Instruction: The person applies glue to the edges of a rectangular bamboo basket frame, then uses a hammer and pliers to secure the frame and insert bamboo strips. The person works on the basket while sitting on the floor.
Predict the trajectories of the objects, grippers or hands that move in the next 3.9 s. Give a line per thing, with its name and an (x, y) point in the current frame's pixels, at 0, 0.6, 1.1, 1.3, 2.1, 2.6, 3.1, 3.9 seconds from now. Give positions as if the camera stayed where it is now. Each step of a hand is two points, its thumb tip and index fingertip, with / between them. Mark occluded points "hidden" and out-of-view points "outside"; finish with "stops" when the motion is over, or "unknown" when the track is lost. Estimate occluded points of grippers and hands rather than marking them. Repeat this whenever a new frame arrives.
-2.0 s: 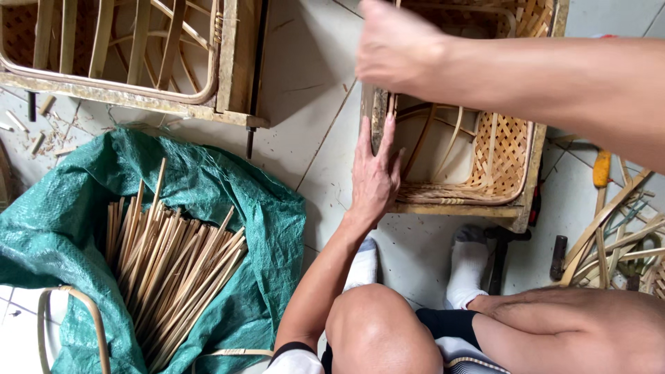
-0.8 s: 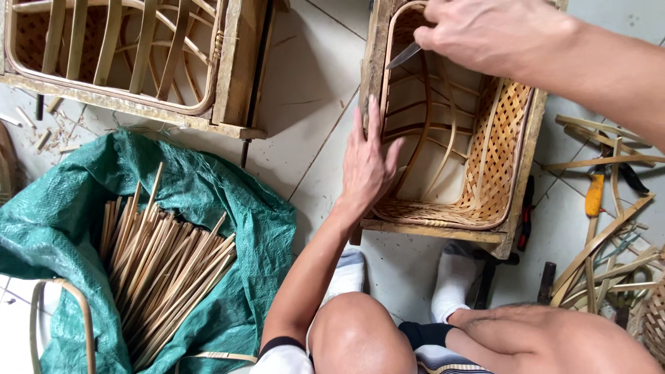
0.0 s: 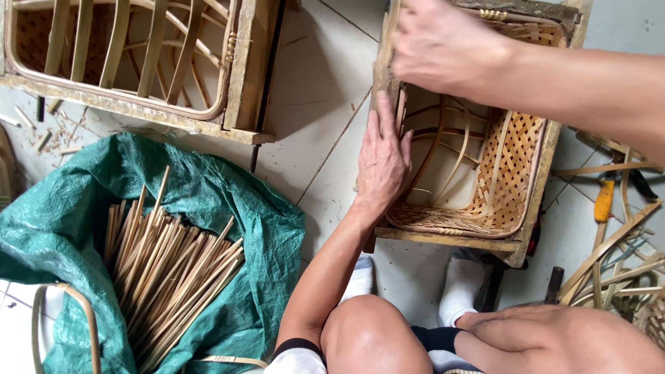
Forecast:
dark-bladed knife with wooden handle: hidden hidden outside outside outside (600, 36) (568, 13) (585, 189)
left hand: (410, 134)/(377, 94) (405, 134)/(383, 107) (395, 120)/(373, 90) (395, 122)/(371, 88) (391, 125)/(369, 90) (493, 61)/outside (494, 43)/(467, 10) (522, 103)/(515, 63)
right hand: (469, 297)/(462, 282) outside/(491, 353) outside outside (542, 2)/outside (612, 49)/(614, 56) (577, 14)/(579, 17) (572, 155)/(567, 156)

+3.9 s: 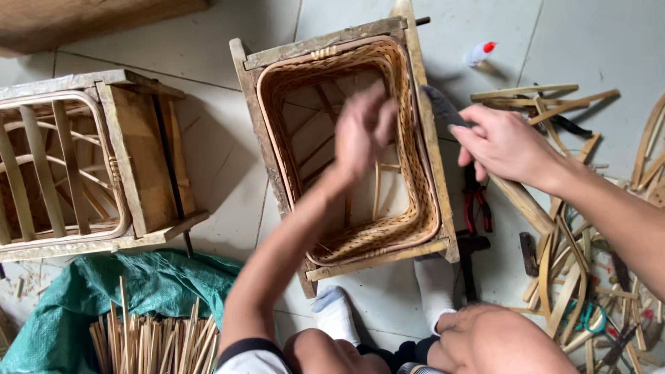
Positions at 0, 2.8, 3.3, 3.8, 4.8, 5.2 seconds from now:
dark-bladed knife with wooden handle: (483, 156) hidden hidden hidden (509, 201) (509, 201)
long thin bamboo strip: hidden hidden outside (196, 353) (321, 263) outside
left hand: (396, 98)/(369, 68) (179, 353)/(167, 353) (199, 356)/(190, 356) (205, 342)/(196, 335) (189, 373)/(181, 368) (119, 345)/(95, 328)

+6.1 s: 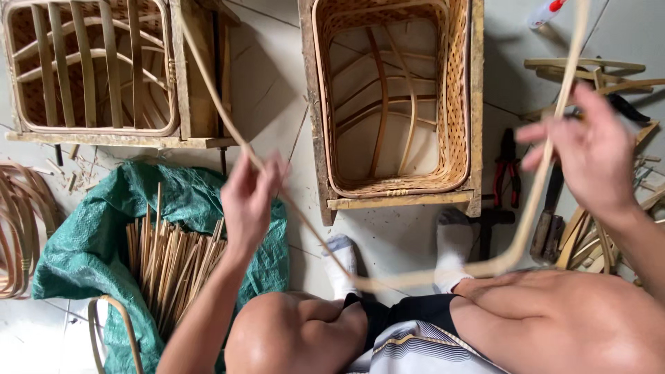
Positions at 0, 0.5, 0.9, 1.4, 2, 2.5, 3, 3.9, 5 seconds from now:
long thin bamboo strip: (431, 277) (397, 180) (396, 178) (405, 197) (417, 202) (419, 197) (417, 194) (413, 199) (423, 205)
woven bamboo basket in wooden frame: (393, 96) (393, 96) (393, 96) (380, 106) (382, 113) (381, 108) (391, 100) (403, 105) (403, 105)
left hand: (273, 169)/(263, 146) (323, 55)/outside (325, 88)/(306, 32) (338, 133)/(319, 92) (384, 199)/(354, 205) (384, 203)/(359, 206) outside (385, 23)/(381, 17) (374, 36)/outside
right hand: (551, 126)/(554, 93) (464, 36)/outside (438, 49)/(448, 14) (434, 71)/(441, 39) (439, 75)/(446, 42) (440, 76)/(447, 44) (442, 73)/(451, 39) (446, 28)/outside (402, 136)/(413, 123)

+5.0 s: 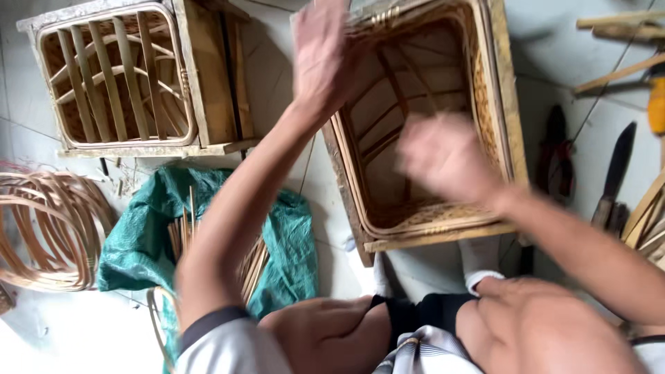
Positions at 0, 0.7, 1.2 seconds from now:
long thin bamboo strip: (436, 226) (433, 217) (427, 217)
left hand: (373, 44)/outside (317, 102)/(295, 58) (319, 103)/(292, 60)
right hand: (407, 160)/(419, 142) (392, 246)/(376, 222) unknown

